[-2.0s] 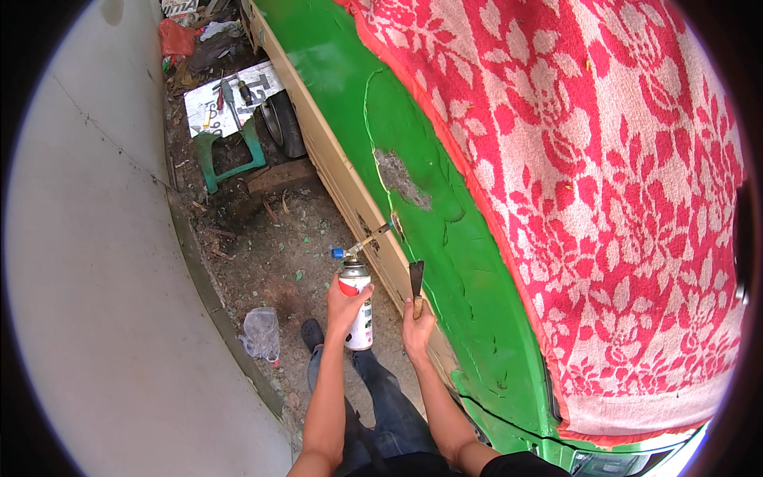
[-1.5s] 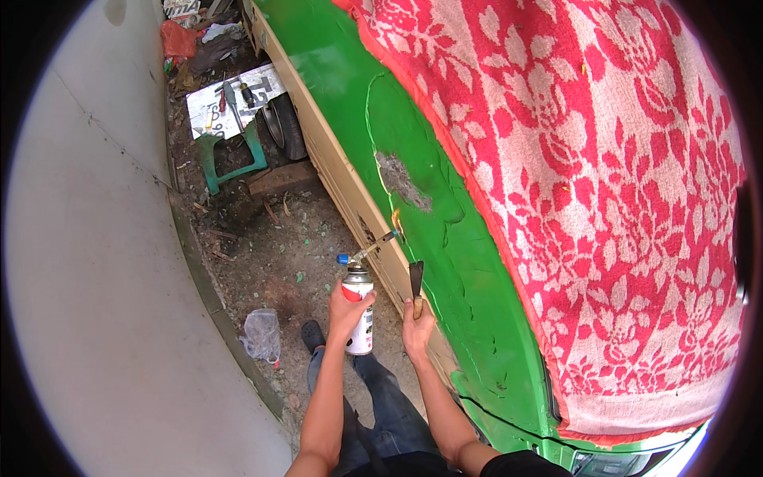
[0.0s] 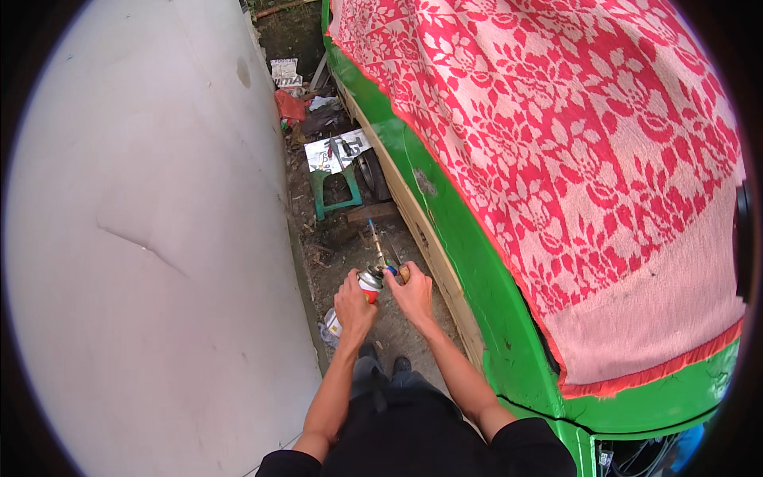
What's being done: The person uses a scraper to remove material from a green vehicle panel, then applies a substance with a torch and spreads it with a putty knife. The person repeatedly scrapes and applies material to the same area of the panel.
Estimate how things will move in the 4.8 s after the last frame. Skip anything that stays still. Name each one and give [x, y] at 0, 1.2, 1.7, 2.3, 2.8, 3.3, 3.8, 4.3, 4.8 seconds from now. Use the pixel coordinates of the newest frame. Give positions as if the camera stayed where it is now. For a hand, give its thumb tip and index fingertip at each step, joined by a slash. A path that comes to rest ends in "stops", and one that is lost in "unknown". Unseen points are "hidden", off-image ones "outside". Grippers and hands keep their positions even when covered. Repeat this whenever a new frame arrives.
gas canister with torch head: [370, 285] [324, 298] [285, 237] [280, 180] [297, 164] [314, 172] [321, 180] [318, 175] [315, 162]
wooden-handled scraper: [404, 273] [380, 274] [328, 202] [328, 157] [326, 145] [326, 154] stops
left hand: [372, 301]/[357, 272] [332, 308]/[313, 284] [297, 243]/[279, 226] [290, 179]/[276, 172] [302, 156]/[291, 159] [316, 165]/[311, 168] [318, 173]/[312, 177] [311, 171]/[305, 173] [312, 161]/[312, 160]
right hand: [386, 270]/[401, 275] [385, 278]/[384, 291] [339, 212]/[336, 225] [334, 165]/[330, 172] [328, 159]/[335, 160] [328, 168]/[334, 167] [338, 165]/[341, 164] [347, 160]/[353, 156] [351, 163]/[359, 163]

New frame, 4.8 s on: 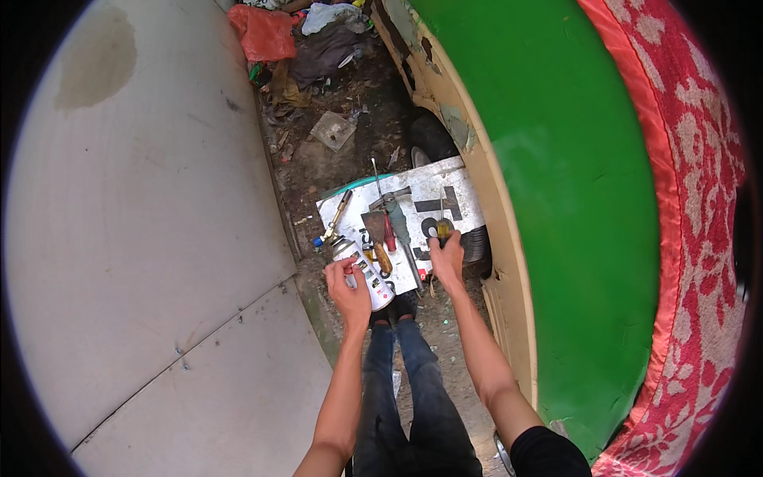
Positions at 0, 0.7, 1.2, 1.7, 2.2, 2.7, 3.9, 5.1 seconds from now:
hammer with grey-green wrapped handle: [397, 219] [397, 219] [402, 217] [405, 219] [429, 230] [443, 361] outside outside
red-handled screwdriver: [386, 219] [386, 219] [386, 219] [384, 217] [399, 227] [406, 379] outside outside
yellow-and-black screwdriver: [444, 230] [429, 222] [433, 229] stops
left hand: [355, 269]/[353, 263] [375, 271]/[374, 266] [371, 267]/[371, 265] [362, 278]/[369, 264] [336, 293]/[360, 268] [401, 364]/[414, 349] outside outside
right hand: [432, 240]/[446, 233] [412, 246]/[426, 229] [393, 242]/[413, 221] [398, 245]/[413, 234] [413, 258]/[431, 247] [420, 378]/[444, 356] [471, 473]/[461, 472] outside

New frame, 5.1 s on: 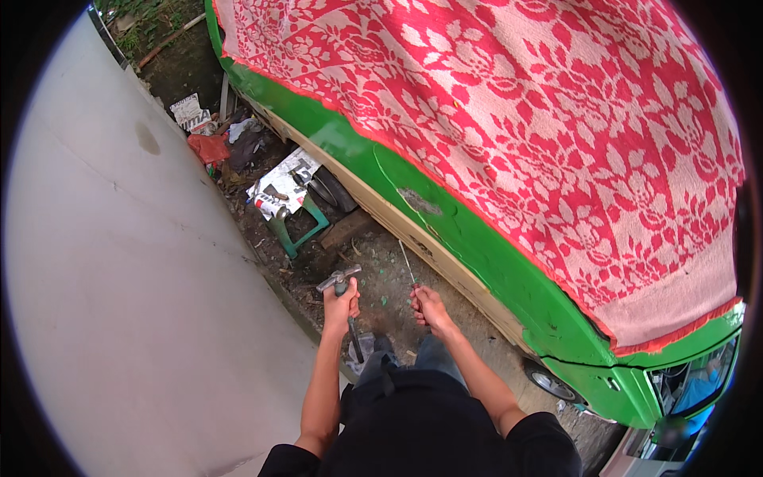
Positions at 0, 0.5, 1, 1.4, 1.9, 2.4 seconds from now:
hammer with grey-green wrapped handle: [343, 296] [386, 302] [407, 288] [442, 276] [467, 251] [469, 287]
red-handled screwdriver: [414, 287] [406, 278] [391, 260] [367, 288] [375, 288] [380, 291]
left hand: [355, 280]/[354, 290] [392, 279]/[400, 278] [410, 267]/[414, 267] [370, 288]/[372, 274] [377, 293]/[377, 271] [390, 294]/[393, 288]
right hand: [416, 288]/[413, 296] [409, 293]/[406, 280] [398, 290]/[409, 273] [433, 266]/[432, 265] [454, 240]/[459, 249] [460, 287]/[461, 288]

